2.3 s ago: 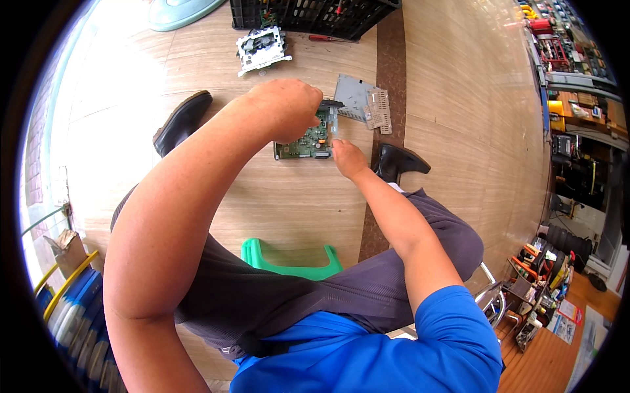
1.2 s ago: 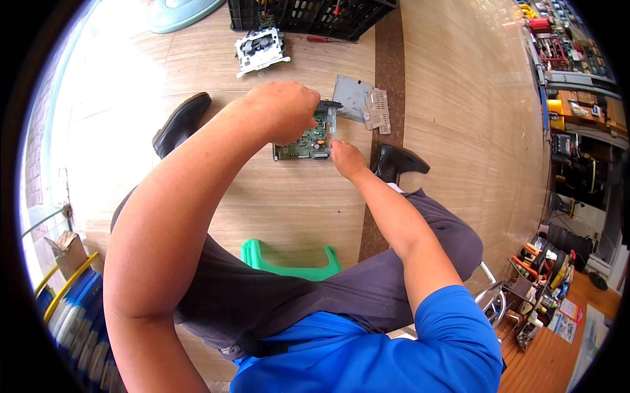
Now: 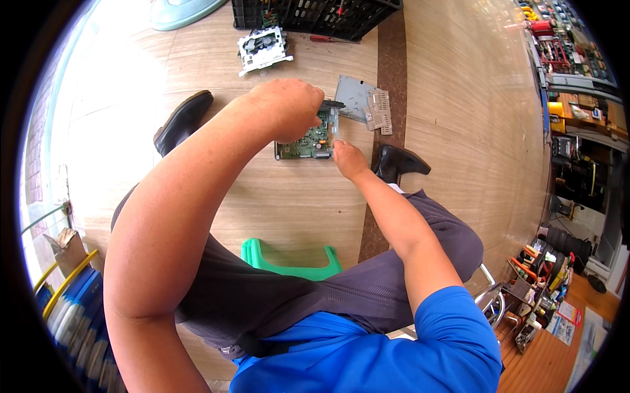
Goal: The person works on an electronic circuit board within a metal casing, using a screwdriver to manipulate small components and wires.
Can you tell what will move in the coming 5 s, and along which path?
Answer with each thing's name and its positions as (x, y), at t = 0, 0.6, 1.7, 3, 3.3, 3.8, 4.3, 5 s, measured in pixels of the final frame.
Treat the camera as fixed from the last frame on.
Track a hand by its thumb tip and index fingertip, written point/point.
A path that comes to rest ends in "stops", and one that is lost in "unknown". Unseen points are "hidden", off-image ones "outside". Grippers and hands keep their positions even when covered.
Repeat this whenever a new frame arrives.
small green-handled screwdriver: hidden hidden hidden (362, 133) (359, 134) (369, 126) (379, 116) (371, 118)
right hand: (335, 150)/(337, 149) (333, 151)/(337, 149) (336, 150)/(337, 147) (378, 141)/(375, 129) (383, 147)/(380, 135) (404, 139)/(408, 120) (418, 135)/(430, 120) (409, 137)/(419, 122)

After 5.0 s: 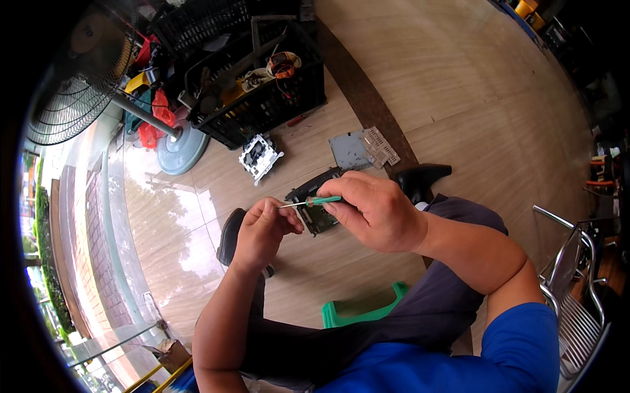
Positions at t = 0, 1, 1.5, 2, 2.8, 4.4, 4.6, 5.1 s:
small green-handled screwdriver: (312, 201) (313, 198) (311, 197) (313, 192) (323, 191) (331, 204) (350, 210) (362, 200)
left hand: (267, 201)/(283, 213) (267, 195)/(282, 206) (269, 194)/(283, 204) (275, 197)/(289, 210) (284, 198)/(301, 210) (264, 182)/(267, 178) (278, 186)/(281, 181) (288, 185)/(289, 180)
right hand: (331, 205)/(326, 194) (332, 204)/(321, 191) (332, 206)/(321, 191) (331, 197)/(327, 183) (341, 191)/(337, 180) (348, 204)/(340, 195) (360, 211)/(354, 203) (367, 200)/(363, 193)

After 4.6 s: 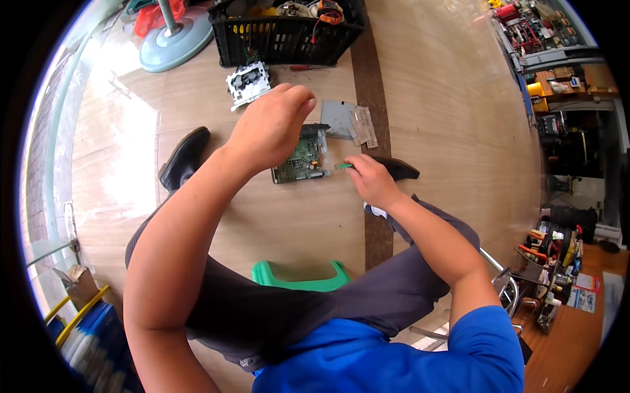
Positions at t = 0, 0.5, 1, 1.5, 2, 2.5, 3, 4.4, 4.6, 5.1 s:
left hand: (307, 103)/(306, 101) (327, 104)/(322, 102) stops
right hand: (349, 170)/(347, 160) (345, 167)/(343, 159) (335, 168)/(331, 162) stops

